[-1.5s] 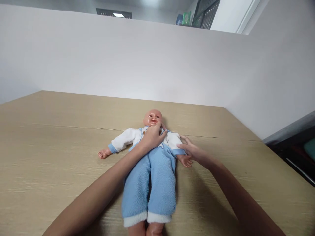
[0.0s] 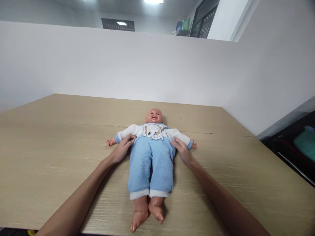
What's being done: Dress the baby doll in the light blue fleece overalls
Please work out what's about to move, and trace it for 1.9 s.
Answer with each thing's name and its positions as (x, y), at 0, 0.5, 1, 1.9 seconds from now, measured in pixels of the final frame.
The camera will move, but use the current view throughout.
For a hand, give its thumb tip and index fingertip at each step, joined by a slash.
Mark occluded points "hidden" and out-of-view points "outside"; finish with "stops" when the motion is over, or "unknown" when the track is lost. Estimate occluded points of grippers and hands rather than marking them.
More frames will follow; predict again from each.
left hand: (134, 139)/(136, 142) (137, 140)/(138, 142) (139, 132)/(138, 131) (171, 130)/(169, 125)
right hand: (171, 140)/(173, 146) (171, 139)/(170, 139) (182, 144)/(183, 134) (180, 142)/(174, 139)

